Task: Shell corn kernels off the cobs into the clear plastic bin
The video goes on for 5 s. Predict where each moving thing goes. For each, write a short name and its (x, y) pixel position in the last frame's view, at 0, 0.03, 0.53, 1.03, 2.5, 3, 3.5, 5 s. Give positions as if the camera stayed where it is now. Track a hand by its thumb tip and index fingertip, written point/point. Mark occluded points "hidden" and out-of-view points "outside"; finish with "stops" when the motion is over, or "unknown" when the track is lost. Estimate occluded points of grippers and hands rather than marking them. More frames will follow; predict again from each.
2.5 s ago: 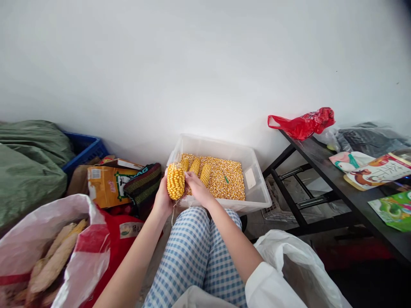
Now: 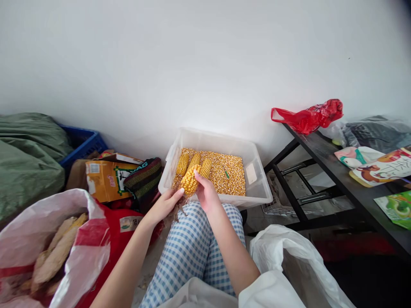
short yellow corn cob: (190, 180) (190, 180) (191, 183) (188, 185) (201, 184) (203, 183) (205, 168) (214, 143)
small green-handled metal tool: (227, 173) (227, 173) (227, 173) (227, 173) (227, 173) (227, 173) (227, 173) (235, 142)
tuft of dried corn silk: (176, 208) (176, 208) (170, 195) (180, 206) hidden hidden hidden hidden
left hand: (184, 191)/(185, 197) (185, 193)/(185, 199) (161, 177)/(164, 191) (184, 205)/(182, 211) unknown
right hand: (197, 175)/(192, 172) (197, 175)/(193, 172) (199, 175)/(193, 173) (200, 175)/(193, 175) (211, 181)/(210, 178) (215, 180)/(211, 178) (214, 161)/(212, 160) (229, 145)/(230, 142)

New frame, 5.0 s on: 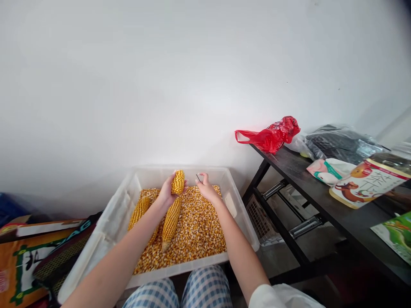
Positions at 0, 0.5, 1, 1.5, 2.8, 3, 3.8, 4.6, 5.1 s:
short yellow corn cob: (178, 182) (172, 182) (171, 182) (169, 181) (169, 184) (170, 185) (170, 185) (178, 188) (181, 189)
small green-handled metal tool: (199, 179) (186, 184) (185, 187) (185, 189) (184, 192) (184, 193) (181, 198) (181, 201) (184, 202)
left hand: (176, 174)/(182, 177) (170, 172)/(176, 174) (170, 171)/(177, 173) (166, 170)/(175, 171) (171, 172)/(175, 174) (172, 173)/(175, 174) (175, 177)/(173, 179) (187, 189)/(184, 186) (189, 191)/(188, 188)
right hand: (197, 181)/(199, 175) (189, 185)/(187, 183) (184, 187)/(184, 189) (184, 188)/(182, 191) (183, 191)/(178, 191) (183, 192)/(179, 192) (181, 197)/(181, 204) (183, 202)/(182, 206) (184, 204)/(184, 208)

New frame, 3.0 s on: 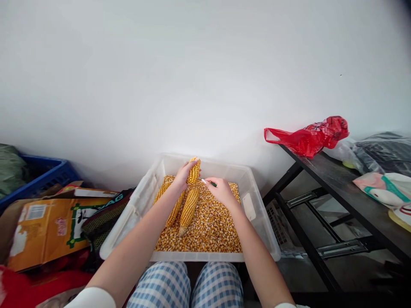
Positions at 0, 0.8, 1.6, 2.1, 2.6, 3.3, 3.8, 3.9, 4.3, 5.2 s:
short yellow corn cob: (193, 173) (193, 173) (201, 177) (203, 179) (197, 174) (199, 175) (203, 178) (201, 177) (204, 180) (195, 174)
small green-handled metal tool: (209, 182) (205, 187) (205, 190) (207, 191) (204, 189) (207, 188) (206, 191) (206, 190) (205, 191) (208, 183)
left hand: (197, 161)/(198, 164) (199, 167)/(196, 168) (210, 180)/(206, 176) (212, 182)/(209, 179) (205, 168)/(205, 168) (207, 172)/(205, 171) (210, 177)/(206, 175) (209, 175)/(206, 174) (212, 182)/(210, 178) (197, 163)/(201, 169)
right hand: (206, 182)/(201, 181) (203, 187)/(202, 193) (205, 192)/(203, 195) (205, 193)/(205, 198) (202, 191)/(199, 193) (204, 189)/(201, 193) (202, 192)/(204, 198) (203, 191)/(203, 197) (199, 197)/(201, 202) (205, 182)/(200, 181)

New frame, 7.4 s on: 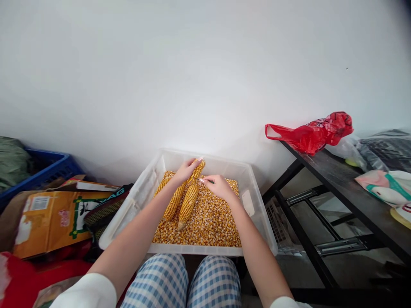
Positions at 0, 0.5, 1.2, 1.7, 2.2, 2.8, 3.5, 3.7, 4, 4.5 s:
short yellow corn cob: (197, 170) (196, 169) (189, 167) (194, 170) (191, 169) (196, 169) stops
small green-handled metal tool: (206, 181) (204, 180) (201, 174) (208, 172) (208, 172) (207, 175) stops
left hand: (201, 160)/(201, 168) (199, 159)/(200, 166) (186, 154)/(192, 162) (190, 159)/(202, 169) (182, 159)/(195, 164) (196, 158)/(199, 163) (198, 159)/(200, 166) stops
right hand: (204, 181)/(200, 184) (201, 181)/(197, 182) (201, 178)/(200, 181) (197, 176)/(200, 177) (200, 174)/(202, 177) (207, 175)/(205, 179) stops

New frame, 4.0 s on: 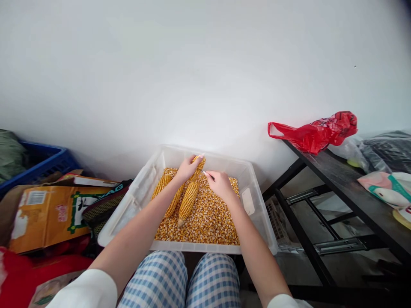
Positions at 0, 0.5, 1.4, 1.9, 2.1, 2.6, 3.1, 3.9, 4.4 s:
small green-handled metal tool: (208, 174) (208, 173) (206, 177) (207, 181) (208, 182) (206, 183) (207, 178) (210, 174) (210, 173)
left hand: (202, 157)/(201, 163) (201, 156)/(200, 162) (204, 162)/(200, 165) (207, 169)/(205, 172) (208, 176)/(207, 175) (205, 162)/(204, 166) (205, 162)/(203, 168) (201, 158)/(200, 166) (202, 158)/(200, 166)
right hand: (207, 175)/(204, 179) (208, 174)/(203, 177) (205, 178)/(204, 185) (205, 181)/(208, 190) (207, 184)/(210, 192) (203, 185)/(203, 192) (206, 179)/(204, 186) (208, 176)/(205, 180) (208, 174)/(204, 176)

